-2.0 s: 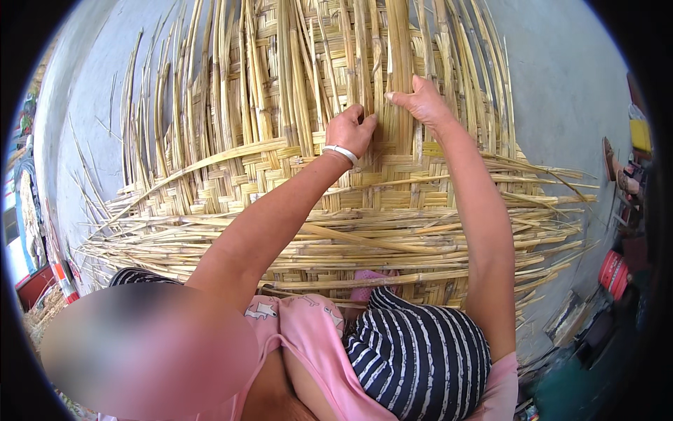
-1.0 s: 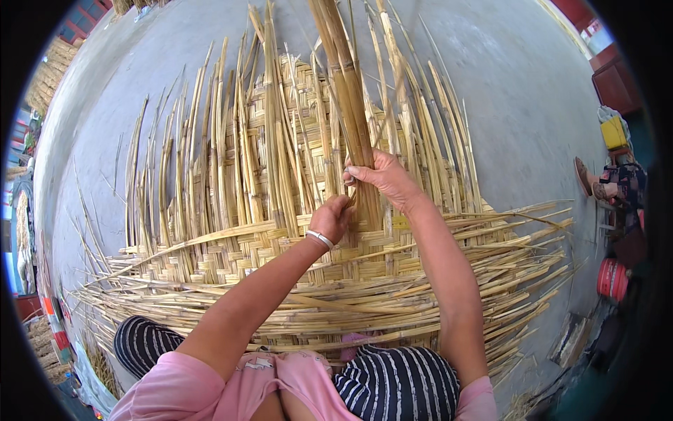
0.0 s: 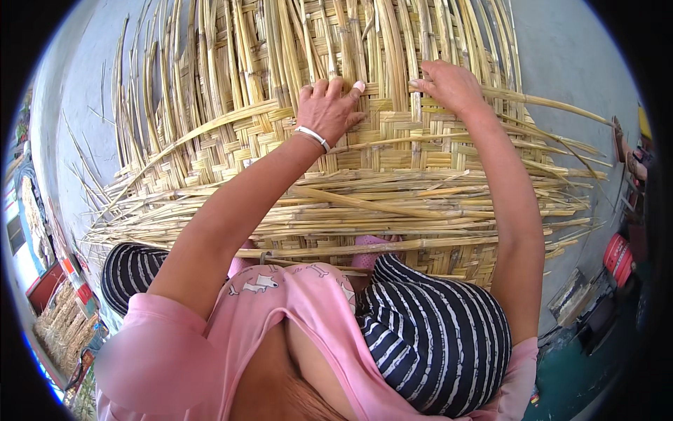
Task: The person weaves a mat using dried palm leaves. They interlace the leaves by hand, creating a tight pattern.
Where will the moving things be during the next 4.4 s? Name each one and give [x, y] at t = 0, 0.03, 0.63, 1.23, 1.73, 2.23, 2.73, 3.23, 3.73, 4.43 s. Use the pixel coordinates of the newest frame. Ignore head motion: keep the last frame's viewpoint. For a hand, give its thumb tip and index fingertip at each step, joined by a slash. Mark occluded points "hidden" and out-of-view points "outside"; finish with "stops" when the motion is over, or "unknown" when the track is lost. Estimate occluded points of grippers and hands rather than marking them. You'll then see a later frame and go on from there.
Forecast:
long dried palm leaf strip: [221, 121] [221, 121] [221, 121] [239, 115] [200, 125] [176, 117] [172, 133] [181, 145] [178, 144] [150, 146]
left hand: [360, 113]/[357, 82] [360, 113]/[358, 83] [359, 118]/[363, 88] [328, 122]/[335, 96] [176, 143]/[180, 148] [134, 138]/[137, 136] [144, 140]/[148, 138] [167, 142]/[168, 141] [169, 141]/[167, 140] [142, 143]/[143, 147]
right hand: [415, 81]/[430, 77] [414, 81]/[429, 77] [418, 84]/[427, 75] [404, 107]/[420, 109] [417, 112]/[427, 109] [321, 135]/[341, 123] [279, 120]/[307, 106] [286, 118]/[310, 110] [299, 113]/[324, 107] [304, 111]/[327, 105]

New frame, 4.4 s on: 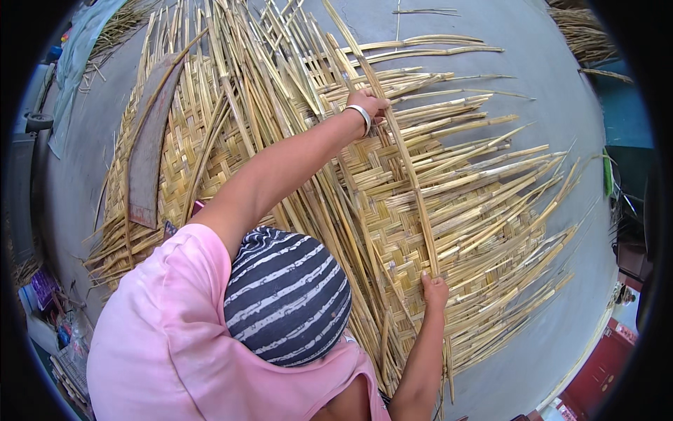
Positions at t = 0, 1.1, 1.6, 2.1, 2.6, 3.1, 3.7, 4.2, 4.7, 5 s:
long dried palm leaf strip: [394, 126] [368, 110] [427, 191] [413, 231] [402, 229] [400, 235] [427, 250] [417, 192] [411, 167] [412, 170]
short tapered palm leaf piece: hidden hidden [554, 274] [549, 294] [547, 296] [541, 287] [544, 286] [529, 352] [448, 353] [448, 353]
left hand: [389, 102]/[384, 101] outside [505, 260]/[500, 247] [501, 236]/[494, 224] [505, 235]/[492, 240] [503, 230]/[495, 238] [504, 252]/[501, 245] unknown
right hand: [422, 272]/[429, 288] [425, 269]/[431, 281] [538, 296]/[537, 276] [511, 267]/[517, 254] [532, 277]/[530, 263] [531, 278]/[526, 266] [537, 299]/[533, 286] [521, 351]/[519, 336] [393, 265]/[381, 269] [429, 260]/[438, 257]

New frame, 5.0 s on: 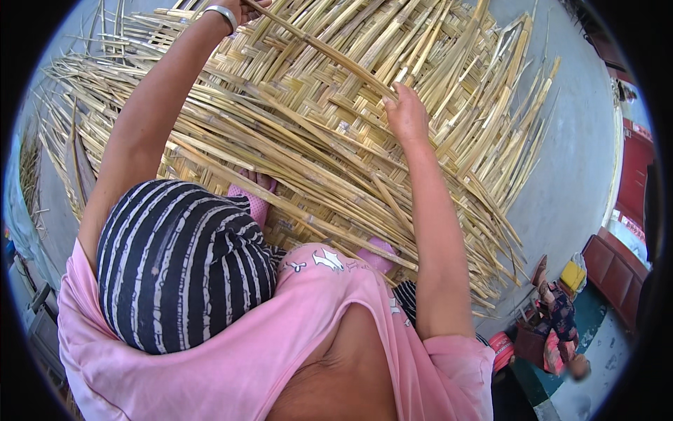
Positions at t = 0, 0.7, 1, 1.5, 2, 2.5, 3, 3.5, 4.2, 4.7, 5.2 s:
long dried palm leaf strip: [305, 37] [414, 35] [416, 56] [417, 56] [417, 55] [419, 53] [417, 56] [419, 59] [422, 65] [427, 64] [422, 67]
bunch of dried palm leaves: [368, 37] [385, 26] [384, 31] [395, 35] [398, 36] [401, 32] [393, 36] [398, 41] [410, 45] [438, 35] [444, 47]
left hand: outside [374, 56]/[368, 46] [366, 48]/[361, 42] [371, 54]/[369, 53] [374, 55]/[370, 52] [388, 61]/[379, 52] [368, 73]/[371, 69] [381, 72]/[376, 66] [385, 72]/[383, 63] [421, 36]/[418, 53] [415, 56]/[406, 50]
right hand: [383, 100]/[392, 93] [398, 92]/[402, 94] [399, 92]/[410, 84] [399, 92]/[402, 87] [400, 92]/[402, 86] [399, 93]/[405, 81] [398, 92]/[400, 87] [399, 93]/[400, 88] [398, 96]/[400, 97] [399, 95]/[400, 93] [394, 97]/[396, 90]

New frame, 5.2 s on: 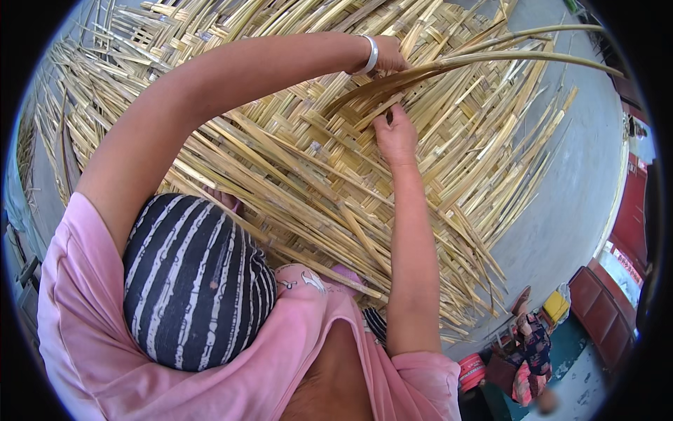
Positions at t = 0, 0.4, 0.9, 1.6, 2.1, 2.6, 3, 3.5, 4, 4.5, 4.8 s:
long dried palm leaf strip: [415, 84] [327, 36] [280, 46] [251, 35] [361, 15] [360, 19] [363, 50] [381, 49] [379, 52] [379, 53] [361, 52]
bunch of dried palm leaves: [442, 65] [387, 54] [387, 54] hidden hidden hidden hidden hidden hidden hidden hidden
bunch of dried palm leaves: hidden hidden hidden [289, 12] [309, 0] [310, 7] [318, 1] outside [366, 12] [372, 2] outside
left hand: [409, 71]/[400, 62] [343, 44]/[342, 40] [314, 64]/[313, 60] [233, 15]/[241, 20] [290, 35]/[295, 21] [286, 37]/[290, 23] [301, 35]/[300, 33] [344, 48]/[329, 45] [346, 65]/[338, 63] [343, 61]/[343, 46] [352, 50]/[357, 41]
right hand: [379, 116]/[384, 107] [374, 117]/[376, 107] [380, 141]/[377, 119] [324, 84]/[333, 72] [338, 77]/[346, 82] [338, 79]/[345, 84] [341, 79]/[347, 80] [346, 80]/[349, 85] [346, 79]/[351, 83] [344, 76]/[351, 79] [340, 77]/[350, 72]

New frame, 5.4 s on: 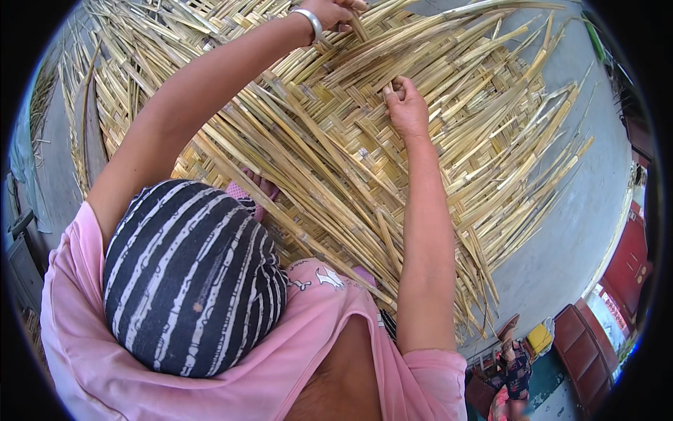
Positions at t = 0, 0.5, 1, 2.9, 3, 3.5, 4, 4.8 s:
long dried palm leaf strip: [355, 23] [319, 33] [294, 5] [386, 12] [378, 16] [307, 10] outside outside
left hand: [348, 15]/[355, 7] [322, 28]/[327, 22] outside [348, 20]/[341, 17] [351, 24]/[342, 19] [306, 0]/outside outside outside
right hand: [384, 90]/[390, 83] [386, 119]/[388, 100] [341, 48]/[349, 37] [346, 39]/[353, 43] [345, 41]/[354, 42] [340, 46]/[344, 39] [323, 34]/[323, 26] [316, 10]/[327, 12]

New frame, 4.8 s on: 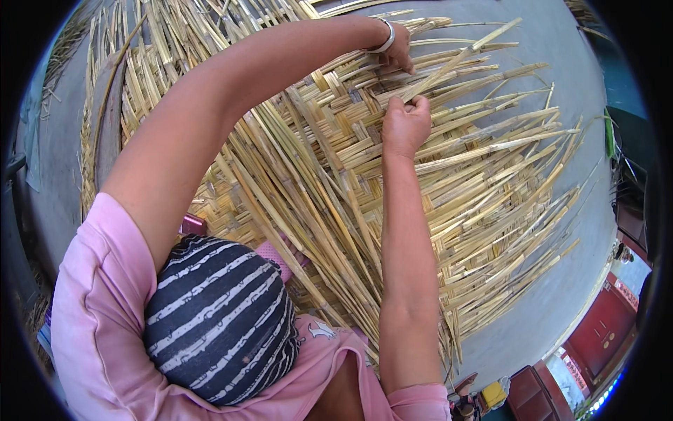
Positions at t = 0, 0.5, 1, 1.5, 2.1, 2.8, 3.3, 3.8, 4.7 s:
long dried palm leaf strip: [447, 68] [445, 88] [385, 32] [339, 37] [336, 8] [415, 26] outside [334, 8] hidden
left hand: [411, 77]/[398, 64] [412, 85]/[409, 71] [393, 31]/[400, 27] [336, 36]/[340, 32] outside [378, 34]/[368, 31] [369, 21]/[374, 16] [335, 9]/[340, 5] [358, 120]/[361, 111]
right hand: [395, 98]/[403, 101] [397, 100]/[402, 106] [380, 98]/[389, 94] [375, 117]/[377, 106] [343, 43]/[354, 47] [369, 44]/[373, 47] [354, 52]/[354, 49] [358, 59]/[360, 49] [406, 286]/[415, 275]

